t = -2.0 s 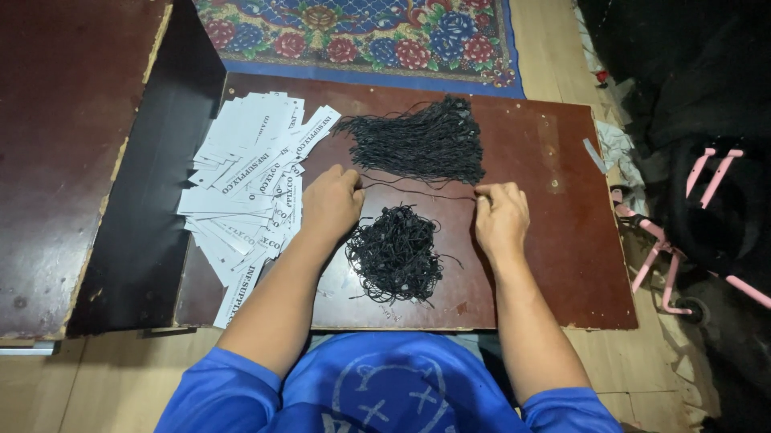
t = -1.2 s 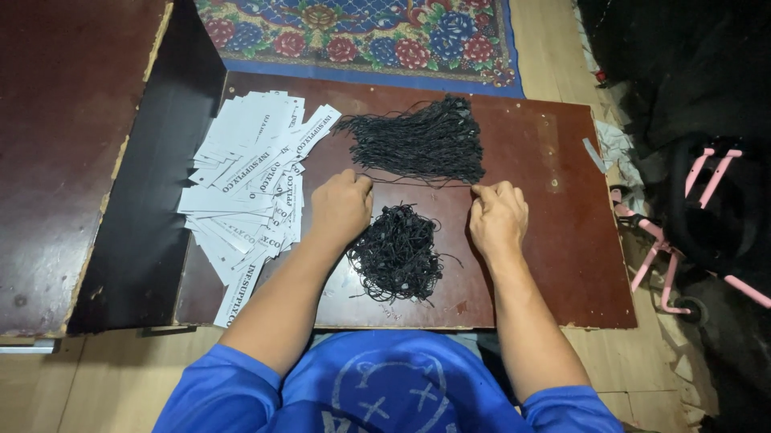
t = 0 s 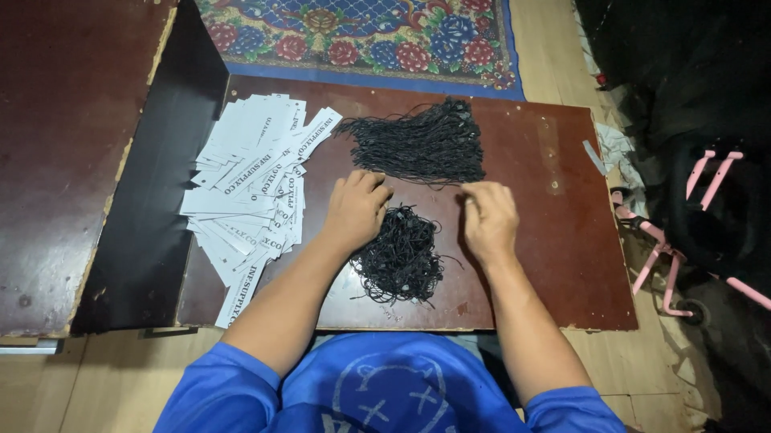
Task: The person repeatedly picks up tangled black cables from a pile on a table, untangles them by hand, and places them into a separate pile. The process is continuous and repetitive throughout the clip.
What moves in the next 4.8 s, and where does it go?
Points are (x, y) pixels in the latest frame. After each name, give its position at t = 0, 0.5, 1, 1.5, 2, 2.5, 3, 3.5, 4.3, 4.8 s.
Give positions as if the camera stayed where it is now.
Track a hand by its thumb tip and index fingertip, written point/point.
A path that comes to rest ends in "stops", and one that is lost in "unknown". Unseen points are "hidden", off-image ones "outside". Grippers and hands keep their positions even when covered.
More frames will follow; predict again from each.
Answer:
left hand: (383, 202)/(390, 195) (385, 202)/(393, 192) (386, 202)/(391, 192) (385, 200)/(391, 193) (393, 199)/(392, 195) (399, 219)/(393, 217) (399, 209)/(402, 211) (414, 226)/(415, 224) (413, 223)/(417, 221) (430, 240)/(435, 212)
right hand: (472, 198)/(462, 189) (449, 207)/(439, 197) (448, 212)/(436, 198) (453, 209)/(442, 199) (450, 208)/(441, 199) (423, 244)/(413, 218) (420, 225)/(423, 227) (418, 226)/(420, 221) (436, 213)/(436, 212) (436, 215)/(435, 213)

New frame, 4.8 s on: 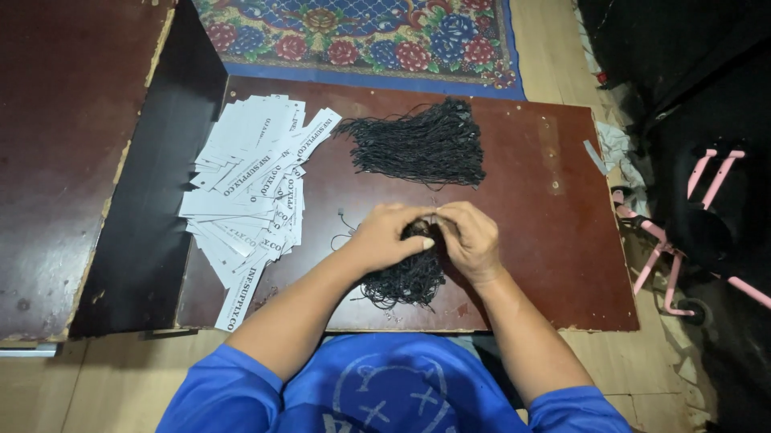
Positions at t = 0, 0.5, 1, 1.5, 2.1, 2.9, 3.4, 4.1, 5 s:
thin black cable: (430, 219) (437, 193) (418, 196) (419, 195) (421, 195) (419, 182) (418, 181) (417, 181) hidden
left hand: (430, 240)/(435, 212) (387, 202)/(395, 211) (368, 191)/(360, 191) (362, 192)/(358, 188) (363, 198)/(361, 200) (362, 191)/(367, 178) (392, 205)/(395, 197) (394, 207)/(397, 201) (402, 225)/(400, 221)
right hand: (436, 215)/(435, 213) (498, 189)/(498, 187) (473, 203)/(472, 199) (480, 200)/(476, 194) (482, 206)/(474, 202) (475, 205)/(474, 191) (434, 217)/(426, 202) (440, 214)/(435, 198) (422, 232)/(420, 230)

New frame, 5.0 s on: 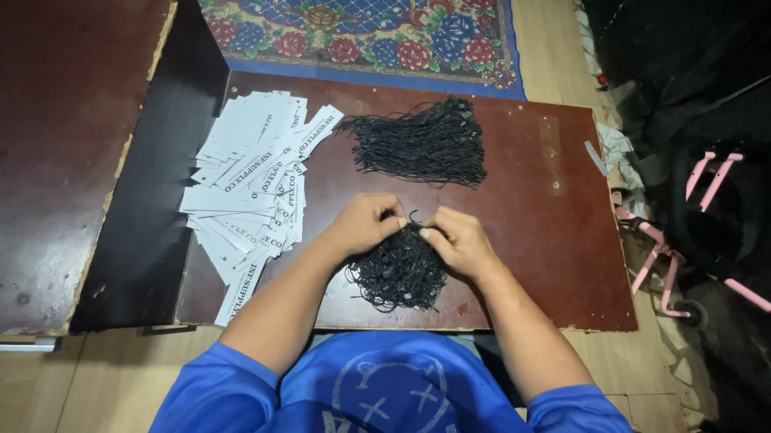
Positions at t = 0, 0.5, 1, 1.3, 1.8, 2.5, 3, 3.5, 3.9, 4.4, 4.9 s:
thin black cable: (413, 219) (420, 224) (418, 220) (418, 220) (419, 214) (424, 223) (441, 200) (422, 194) stops
left hand: (403, 223)/(402, 220) (433, 249)/(437, 203) (414, 224)/(417, 227) (408, 223)/(412, 226) (408, 218)/(411, 220) (429, 243)/(428, 224) (400, 201)/(403, 210) (372, 185)/(364, 185) (371, 193)/(363, 191) (356, 190)/(356, 184) (364, 196)/(365, 200)
right hand: (424, 230)/(422, 228) (422, 225)/(423, 223) (428, 222)/(425, 219) (424, 226)/(427, 224) (432, 222)/(428, 217) (433, 218)/(431, 219) (492, 188)/(492, 185) (478, 194)/(480, 191) (470, 202)/(470, 197) (493, 196)/(486, 188) (476, 208)/(471, 205)

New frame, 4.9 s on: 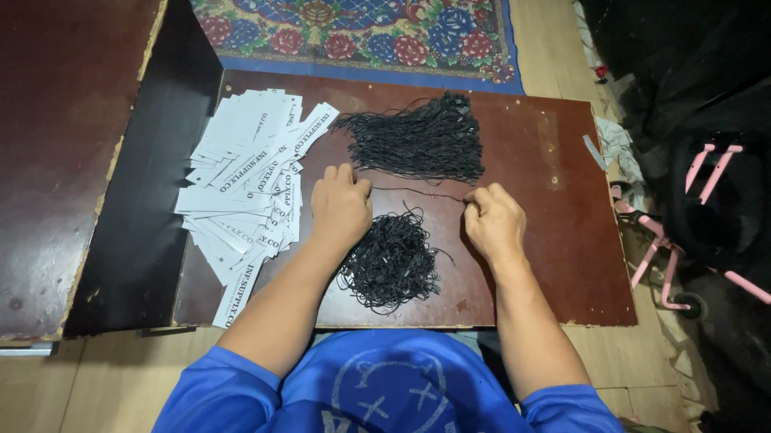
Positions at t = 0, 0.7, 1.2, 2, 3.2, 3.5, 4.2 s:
left hand: (361, 194)/(362, 198) (363, 194)/(367, 182) (369, 196)/(367, 176) (374, 197)/(366, 166) (403, 208)/(396, 208) (401, 217)/(395, 216) (394, 196)/(392, 196)
right hand: (474, 204)/(468, 201) (474, 203)/(468, 196) (469, 202)/(469, 188) (467, 202)/(470, 184) (424, 223)/(438, 226) (420, 224)/(419, 214) (432, 218)/(430, 215)

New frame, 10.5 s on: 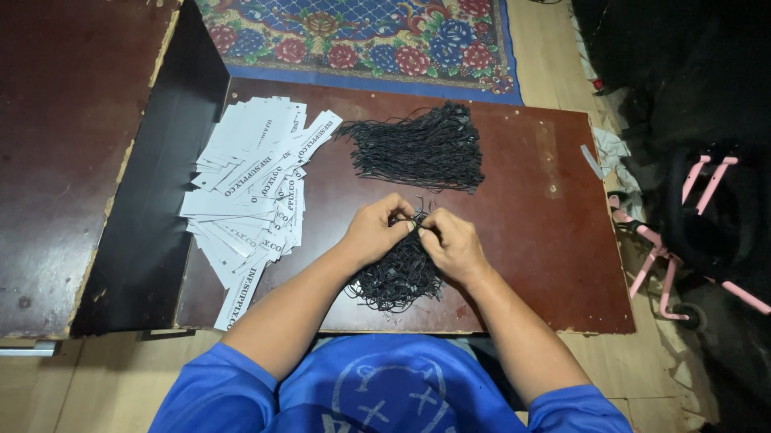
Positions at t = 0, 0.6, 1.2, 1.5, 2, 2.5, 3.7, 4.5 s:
thin black cable: (418, 221) (420, 220) (439, 205) (432, 208) (427, 215) (438, 205) (421, 187) (419, 193)
left hand: (410, 227)/(411, 215) (411, 218)/(413, 201) (402, 218)/(403, 212) (404, 208)/(414, 195) (425, 258)/(427, 210) (413, 223)/(408, 229) (371, 180)/(367, 184) (358, 195)/(359, 192)
right hand: (423, 229)/(425, 226) (423, 226)/(422, 223) (463, 201)/(458, 197) (448, 209)/(445, 206) (435, 217)/(430, 215) (469, 199)/(466, 194) (482, 194)/(482, 190) (485, 205)/(475, 201)

